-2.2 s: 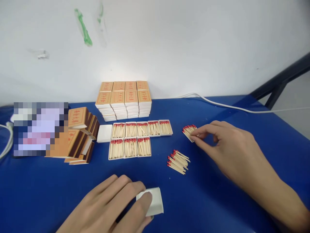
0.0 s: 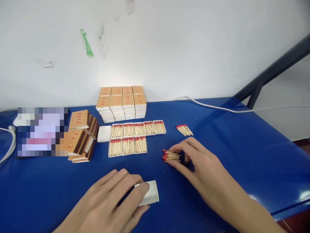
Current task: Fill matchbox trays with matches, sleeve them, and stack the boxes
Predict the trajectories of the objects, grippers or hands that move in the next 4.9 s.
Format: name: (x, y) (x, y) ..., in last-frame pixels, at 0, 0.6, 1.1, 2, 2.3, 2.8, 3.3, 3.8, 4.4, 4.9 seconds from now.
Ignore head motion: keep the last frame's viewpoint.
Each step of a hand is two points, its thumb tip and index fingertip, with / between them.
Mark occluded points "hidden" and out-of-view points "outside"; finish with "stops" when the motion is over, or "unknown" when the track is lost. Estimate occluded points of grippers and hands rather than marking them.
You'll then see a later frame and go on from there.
white matchbox tray: (147, 193) (147, 193) (147, 193) (148, 196) (148, 195) (149, 195) (149, 195) (148, 192) (146, 185) (144, 180)
bunch of red-tipped matches: (172, 156) (176, 155) (181, 148) (149, 195) (148, 195) (147, 196) (147, 196) (147, 195) (145, 187) (143, 182)
few red-tipped matches: hidden hidden (174, 159) (174, 159) (174, 159) (174, 159) (174, 159) (174, 159) (169, 159) (142, 176)
left hand: (141, 193)/(148, 189) (137, 194)/(148, 181) (138, 194)/(149, 181) (136, 199)/(147, 180) (138, 199)/(147, 177) (139, 198)/(147, 182) (139, 198)/(147, 196) (139, 195)/(146, 196) (134, 190)/(142, 166) (133, 185)/(131, 150)
right hand: (170, 157)/(171, 158) (174, 155)/(175, 161) (181, 148)/(181, 152) (162, 199)/(150, 202) (153, 196)/(144, 203) (155, 194)/(151, 200) (158, 181)/(157, 190) (178, 162)/(177, 151) (172, 157)/(173, 162) (151, 169)/(151, 177)

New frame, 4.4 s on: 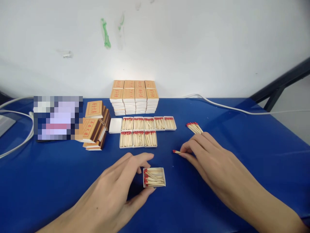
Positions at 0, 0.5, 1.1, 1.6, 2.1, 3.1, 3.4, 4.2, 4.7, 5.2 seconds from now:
white matchbox tray: (154, 177) (153, 171) (154, 171) (155, 172) (155, 172) (156, 173) (158, 178) (156, 173) stops
few red-tipped matches: (180, 153) (153, 167) (153, 165) hidden hidden hidden hidden hidden hidden hidden
left hand: (143, 180)/(153, 157) (142, 175)/(143, 141) (144, 175)/(148, 145) (148, 174)/(150, 162) (147, 175)/(150, 174) (147, 178)/(154, 175) (149, 182)/(158, 178) (145, 178)/(152, 165) stops
right hand: (182, 152)/(183, 157) (160, 161)/(160, 169) (155, 163)/(158, 167) (155, 164)/(158, 171) (157, 174)/(158, 173) (158, 170)/(159, 168) (157, 171)/(160, 169) (190, 122)/(194, 124) (191, 126)/(194, 130) (193, 126)/(197, 130)

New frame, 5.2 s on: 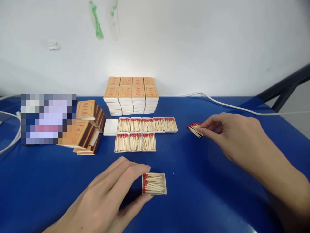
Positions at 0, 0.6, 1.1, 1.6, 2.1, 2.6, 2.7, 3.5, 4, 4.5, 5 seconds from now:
white matchbox tray: (154, 183) (154, 183) (154, 184) (155, 186) (155, 180) (164, 170) (166, 170) (169, 146) (163, 143) stops
bunch of red-tipped matches: (154, 183) (153, 183) (153, 184) (154, 186) (154, 179) (164, 170) (166, 170) (169, 146) (163, 143) stops
red-tipped match: hidden (201, 127) (202, 123) (154, 180) hidden hidden hidden hidden hidden hidden hidden
left hand: (144, 188)/(150, 172) (144, 189)/(150, 172) (146, 189)/(151, 173) (146, 190)/(153, 175) (137, 182)/(148, 169) (139, 184)/(153, 173) (139, 185)/(153, 173) (140, 185)/(152, 174) (134, 176)/(144, 168) unknown
right hand: (196, 128)/(200, 132) (194, 129)/(203, 132) (199, 124)/(205, 129) (160, 183)/(160, 190) (158, 175)/(155, 173) (169, 183)/(164, 167) (169, 180)/(164, 164) (171, 155)/(167, 136) (168, 151)/(165, 135) (169, 152)/(164, 133) (183, 132)/(184, 110)

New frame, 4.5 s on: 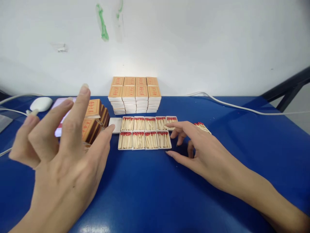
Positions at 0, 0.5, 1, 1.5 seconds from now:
white matchbox tray: (115, 125) (115, 125) (133, 156) (155, 195)
right hand: (171, 150)/(167, 131) (185, 130)/(186, 109) (205, 112)/(207, 100) (195, 129)/(202, 133)

